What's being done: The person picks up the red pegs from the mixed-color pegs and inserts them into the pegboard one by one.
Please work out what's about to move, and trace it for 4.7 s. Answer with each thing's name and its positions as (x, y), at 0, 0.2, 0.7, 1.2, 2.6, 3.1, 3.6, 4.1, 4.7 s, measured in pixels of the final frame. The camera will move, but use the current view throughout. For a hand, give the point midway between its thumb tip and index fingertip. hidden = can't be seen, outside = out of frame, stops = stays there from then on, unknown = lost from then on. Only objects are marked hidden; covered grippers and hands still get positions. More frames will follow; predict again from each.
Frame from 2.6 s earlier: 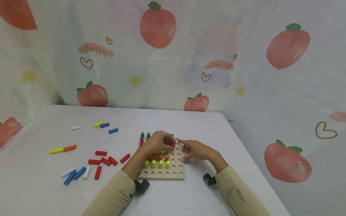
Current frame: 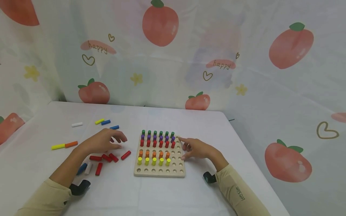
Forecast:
red peg: (103, 150) (103, 150) (102, 150) (102, 151) (115, 151) (114, 149) (116, 142) (126, 140) (137, 141)
left hand: (131, 145) (123, 146) (113, 151) (111, 151) (124, 151) (121, 151) (126, 144) (134, 142) (146, 144)

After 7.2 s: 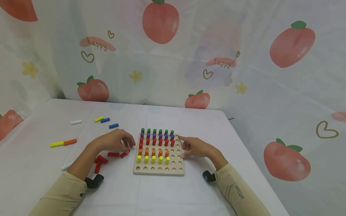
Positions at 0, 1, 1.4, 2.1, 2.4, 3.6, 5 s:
red peg: (124, 154) (122, 148) (122, 142) (126, 138) (130, 135) (145, 133) (148, 142)
red peg: (113, 154) (109, 151) stops
left hand: (139, 149) (132, 148) (130, 144) (135, 139) (138, 137) (153, 135) (156, 144)

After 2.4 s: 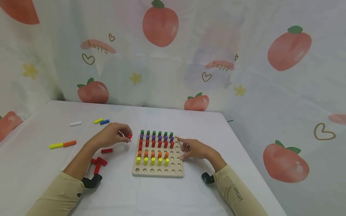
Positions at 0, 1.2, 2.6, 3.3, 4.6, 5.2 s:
red peg: (130, 136) (144, 135) (148, 144) (147, 145) stops
left hand: (137, 139) (152, 136) (155, 146) (155, 147) (155, 148) (150, 147)

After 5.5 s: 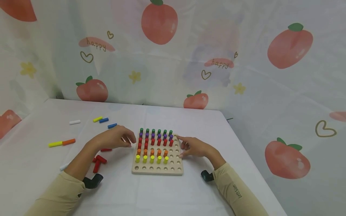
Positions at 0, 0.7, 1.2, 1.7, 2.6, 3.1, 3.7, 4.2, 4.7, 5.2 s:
red peg: (106, 149) (106, 149) (107, 148) (109, 144) (123, 137) (136, 135) (148, 134) (153, 139) (154, 142) (154, 145)
left hand: (140, 145) (118, 148) (115, 150) (118, 148) (131, 140) (144, 137) (155, 137) (160, 142) (161, 144) (160, 147)

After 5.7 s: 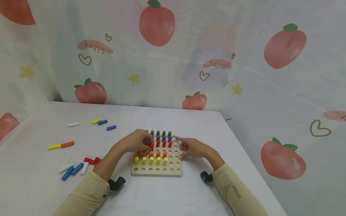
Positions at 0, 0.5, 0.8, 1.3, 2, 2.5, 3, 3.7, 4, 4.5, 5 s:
red peg: (90, 161) (90, 161) (90, 161) (90, 161) (90, 161) (90, 161) (90, 161) (90, 160) (90, 159) (89, 153) (90, 155)
red peg: (98, 160) (98, 160) (98, 160) (98, 160) (98, 160) (98, 160) (98, 160) (98, 160) (98, 160) (106, 155) (108, 153)
left hand: (159, 148) (159, 148) (160, 148) (156, 146) (137, 149) (119, 152) (101, 158) (99, 159) (98, 158) (99, 152) (102, 156)

